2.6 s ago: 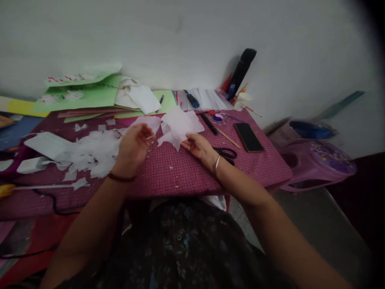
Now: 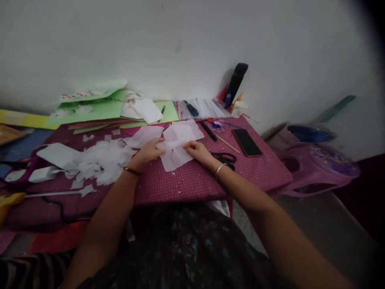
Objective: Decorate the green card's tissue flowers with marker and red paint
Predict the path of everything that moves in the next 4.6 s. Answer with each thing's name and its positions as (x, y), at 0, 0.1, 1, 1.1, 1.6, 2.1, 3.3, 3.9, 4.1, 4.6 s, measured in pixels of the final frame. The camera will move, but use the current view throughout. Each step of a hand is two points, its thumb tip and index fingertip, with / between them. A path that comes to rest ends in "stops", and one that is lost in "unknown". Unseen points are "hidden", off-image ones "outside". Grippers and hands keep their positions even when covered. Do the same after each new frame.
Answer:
torn white tissue sheet: (175, 154) (176, 154) (175, 150) (173, 151) (164, 171) (162, 173) (173, 135) (188, 173) (188, 176) (188, 172)
right hand: (187, 150)/(185, 149) (188, 150)/(185, 149) (190, 145)/(182, 138) (186, 152)/(178, 145) (183, 190)/(175, 173) (177, 176)/(172, 169) (186, 129)/(191, 129) (209, 183)/(205, 183) (209, 190)/(205, 190) (206, 183)/(210, 189)

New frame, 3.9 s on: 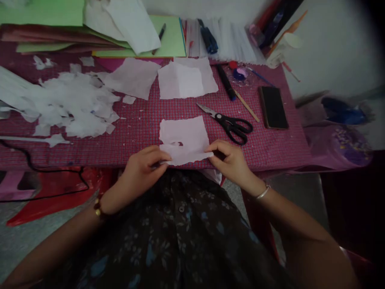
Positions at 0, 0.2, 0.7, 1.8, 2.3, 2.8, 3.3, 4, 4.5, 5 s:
torn white tissue sheet: (184, 139) (184, 142) (184, 137) (185, 137) (183, 137) (186, 137) (184, 138) (184, 137) (183, 139) (188, 152)
left hand: (167, 161)/(171, 161) (168, 166)/(172, 165) (164, 156)/(160, 162) (162, 155)/(158, 158) (161, 156)/(164, 150) (164, 159)/(182, 157) (164, 169)/(174, 157) (160, 165)/(163, 155) (172, 174)/(172, 174) (194, 167)/(197, 170)
right hand: (209, 154)/(204, 154) (207, 161)/(203, 162) (205, 153)/(208, 161) (204, 153)/(210, 159) (208, 151)/(208, 150) (209, 152)/(207, 152) (192, 181)/(185, 158) (202, 162)/(197, 155) (207, 156)/(200, 155) (232, 147)/(225, 133)

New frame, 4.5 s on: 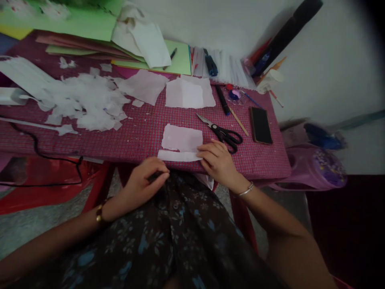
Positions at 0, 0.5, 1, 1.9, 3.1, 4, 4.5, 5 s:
torn white tissue sheet: (182, 141) (185, 152) (175, 120) (174, 149) (174, 151) (175, 152) (178, 149) (178, 149)
black-handled scissors: (220, 132) (221, 133) (219, 132) (212, 186) (206, 184) (198, 177) (204, 186) (209, 154)
narrow white tissue strip: hidden hidden hidden hidden hidden hidden (146, 156) (121, 111)
left hand: (169, 170)/(169, 171) (189, 166)/(191, 170) (173, 121)/(176, 125) (185, 168)/(182, 171) (175, 164)/(179, 171) (176, 167)/(179, 173) (154, 166)/(152, 168) (127, 113)/(115, 115)
right hand: (201, 158)/(195, 157) (223, 152)/(218, 140) (229, 142)/(224, 129) (230, 206)/(206, 183) (216, 195)/(197, 180) (205, 186)/(190, 178) (220, 205)/(200, 186) (217, 170)/(201, 150)

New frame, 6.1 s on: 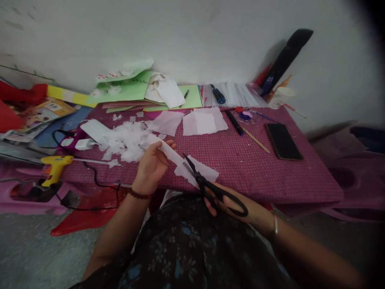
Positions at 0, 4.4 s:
black-handled scissors: (208, 187) (223, 164)
narrow white tissue strip: (168, 152) (146, 143)
left hand: (163, 143)/(165, 141) (149, 139)/(147, 141)
right hand: (224, 199)/(207, 201) (226, 173)/(219, 154)

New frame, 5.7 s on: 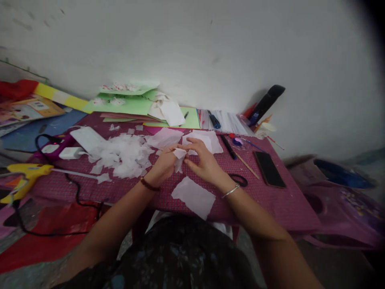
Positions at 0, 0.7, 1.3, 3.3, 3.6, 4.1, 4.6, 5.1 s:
black-handled scissors: (236, 179) (236, 179) (236, 179) (195, 153) (133, 133) (138, 131) (141, 134) (139, 137)
narrow white tissue strip: (179, 156) (187, 153) (191, 146) (108, 137) (114, 135) (117, 133) (111, 143) (117, 143)
small white tissue offcut: hidden hidden (185, 159) (174, 158) stops
right hand: (188, 160)/(182, 149) (191, 151)/(187, 149) (200, 144)/(200, 144) (199, 168)/(190, 157) (146, 144)/(139, 147) (145, 140)/(140, 148) (149, 141)/(144, 150) (145, 145)/(144, 153)

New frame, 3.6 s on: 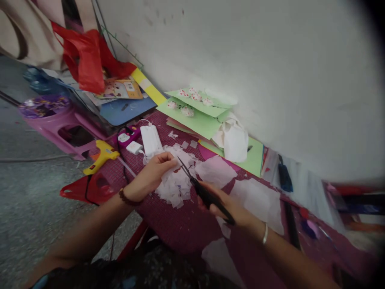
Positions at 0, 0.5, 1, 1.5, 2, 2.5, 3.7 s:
narrow white tissue strip: (176, 163) (180, 162) (169, 167) (173, 167) (177, 167) (176, 169) (165, 170)
left hand: (181, 163)/(174, 165) (185, 163)/(177, 165) (173, 161)/(169, 162) unknown
right hand: (209, 210)/(192, 184) (208, 199)/(192, 185) (211, 199)/(196, 191) (203, 198)/(193, 192) (207, 199)/(196, 194) (204, 200)/(195, 193) (204, 195)/(196, 194)

